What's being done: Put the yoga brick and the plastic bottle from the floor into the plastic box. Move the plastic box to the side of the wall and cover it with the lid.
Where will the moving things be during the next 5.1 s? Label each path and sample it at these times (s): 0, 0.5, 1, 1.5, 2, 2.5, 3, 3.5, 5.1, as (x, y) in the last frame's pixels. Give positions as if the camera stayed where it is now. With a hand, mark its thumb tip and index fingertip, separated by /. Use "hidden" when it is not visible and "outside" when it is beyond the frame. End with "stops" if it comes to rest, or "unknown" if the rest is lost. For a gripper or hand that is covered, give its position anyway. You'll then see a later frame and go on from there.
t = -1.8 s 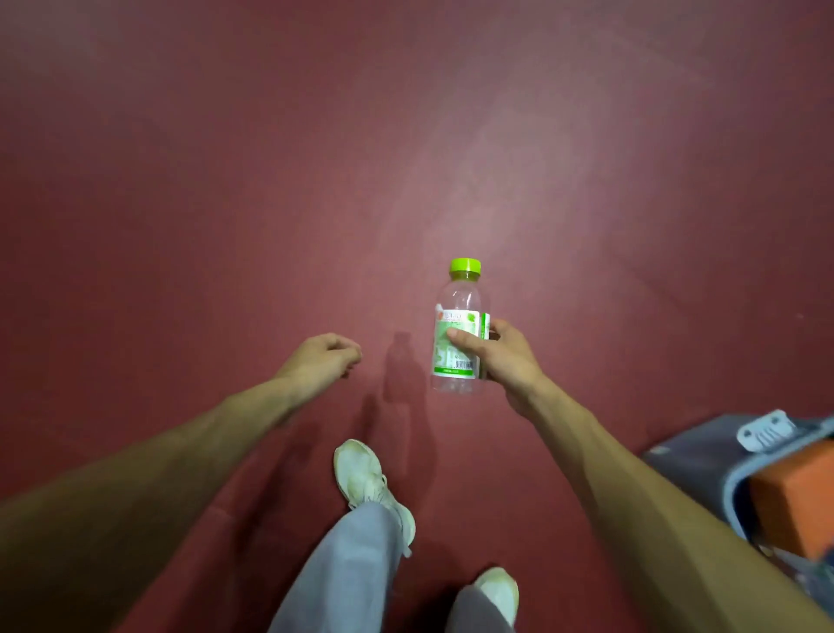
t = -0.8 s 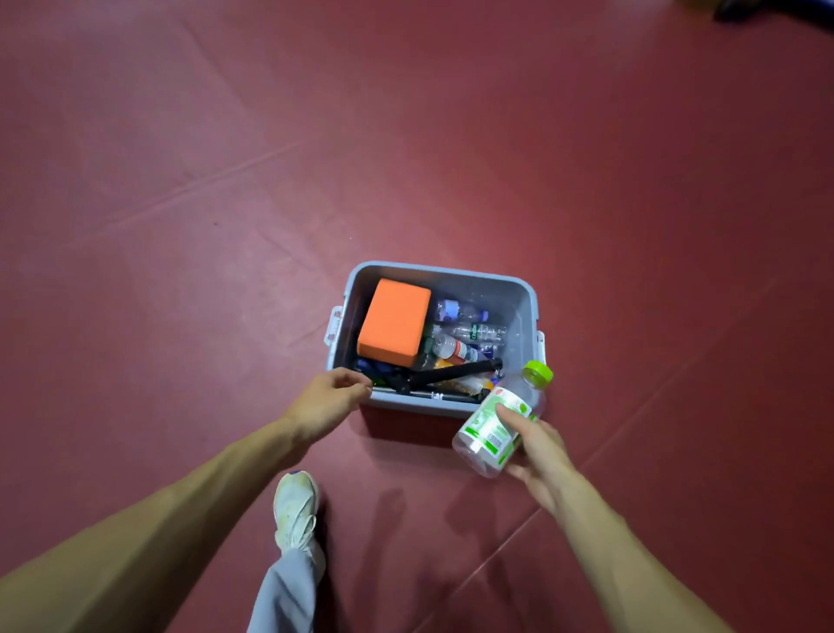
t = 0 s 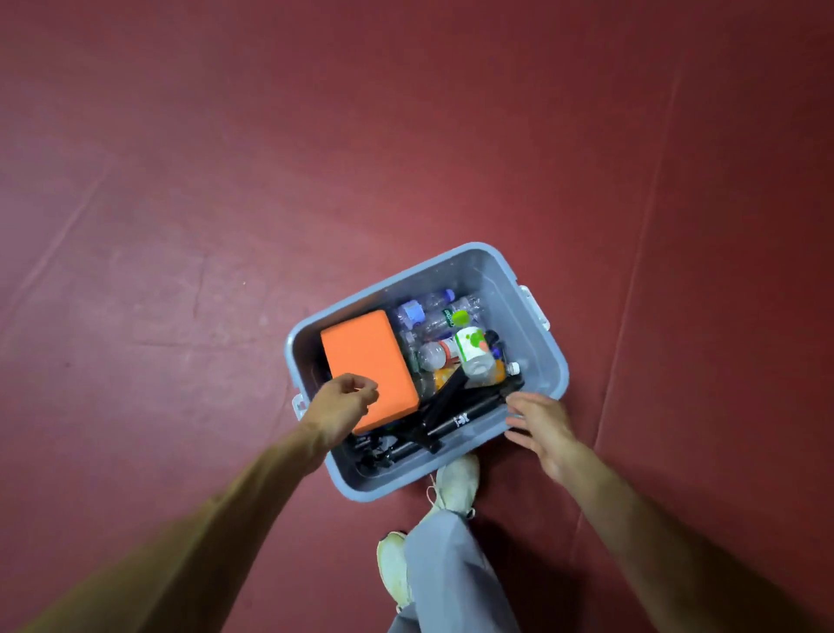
clear plastic bottle with green cap and green-white label: (472, 348) (472, 348) (472, 348) (490, 320) (499, 250) outside outside outside outside
gray plastic storage box: (425, 371) (425, 371) (418, 368) (419, 376) (407, 329) (339, 35) outside outside outside
left hand: (371, 392)/(377, 392) (438, 284)/(444, 286) (385, 293)/(386, 291) (374, 296)/(368, 294) (328, 184)/(328, 190) outside outside outside unknown
right hand: (508, 399)/(504, 397) (538, 376)/(542, 373) (452, 420)/(460, 433) (454, 451)/(456, 464) (498, 427)/(499, 447) outside/(551, 64) outside outside outside

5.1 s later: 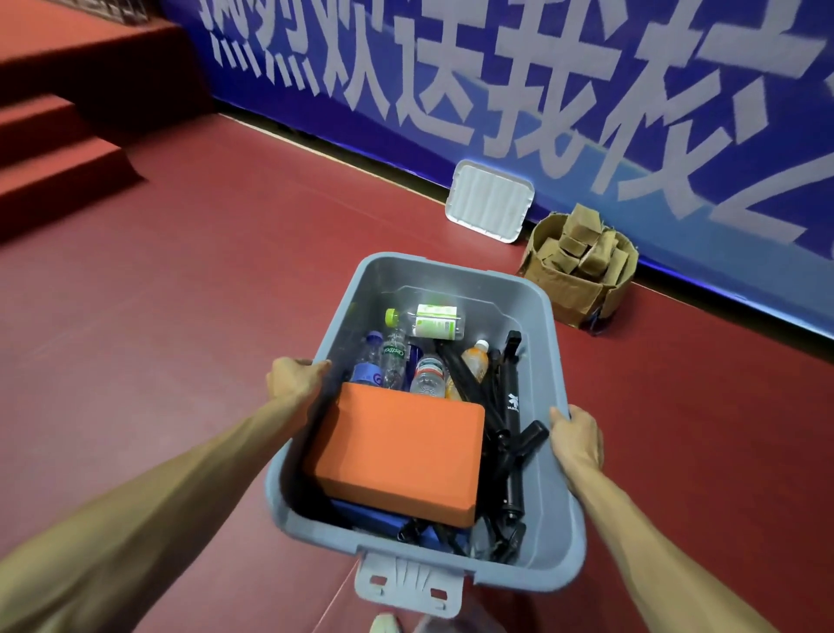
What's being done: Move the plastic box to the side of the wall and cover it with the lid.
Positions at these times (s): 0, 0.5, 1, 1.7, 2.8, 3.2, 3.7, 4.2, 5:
clear plastic bottle with green cap and green-white label: (429, 321) (426, 211) (435, 152) (510, 150) (506, 232) (502, 244) stops
gray plastic storage box: (433, 420) (429, 263) (435, 184) (480, 156) (469, 210) (467, 225) stops
right hand: (555, 410)/(553, 414) (511, 233)/(510, 242) (493, 160)/(497, 168) (522, 153)/(519, 165) (461, 209)/(459, 213) (452, 224)/(451, 228) (496, 182)/(503, 186) (501, 178)/(504, 175) (489, 175)/(488, 173)

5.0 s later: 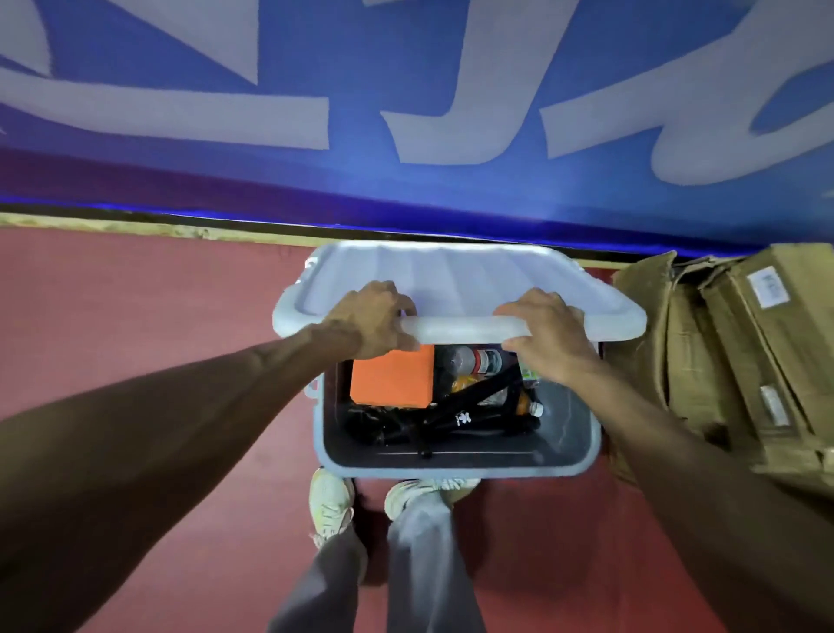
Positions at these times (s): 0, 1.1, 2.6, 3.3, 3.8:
white plastic box lid: (456, 291) (453, 365) (462, 371) (450, 369) (451, 370)
left hand: (420, 344)/(414, 317) (387, 475)/(400, 448) (328, 391)/(316, 382) (484, 417)/(496, 362) (482, 417)/(495, 363)
right hand: (504, 339)/(489, 315) (490, 474)/(479, 465) (392, 398)/(384, 354) (561, 378)/(605, 373) (570, 385)/(605, 375)

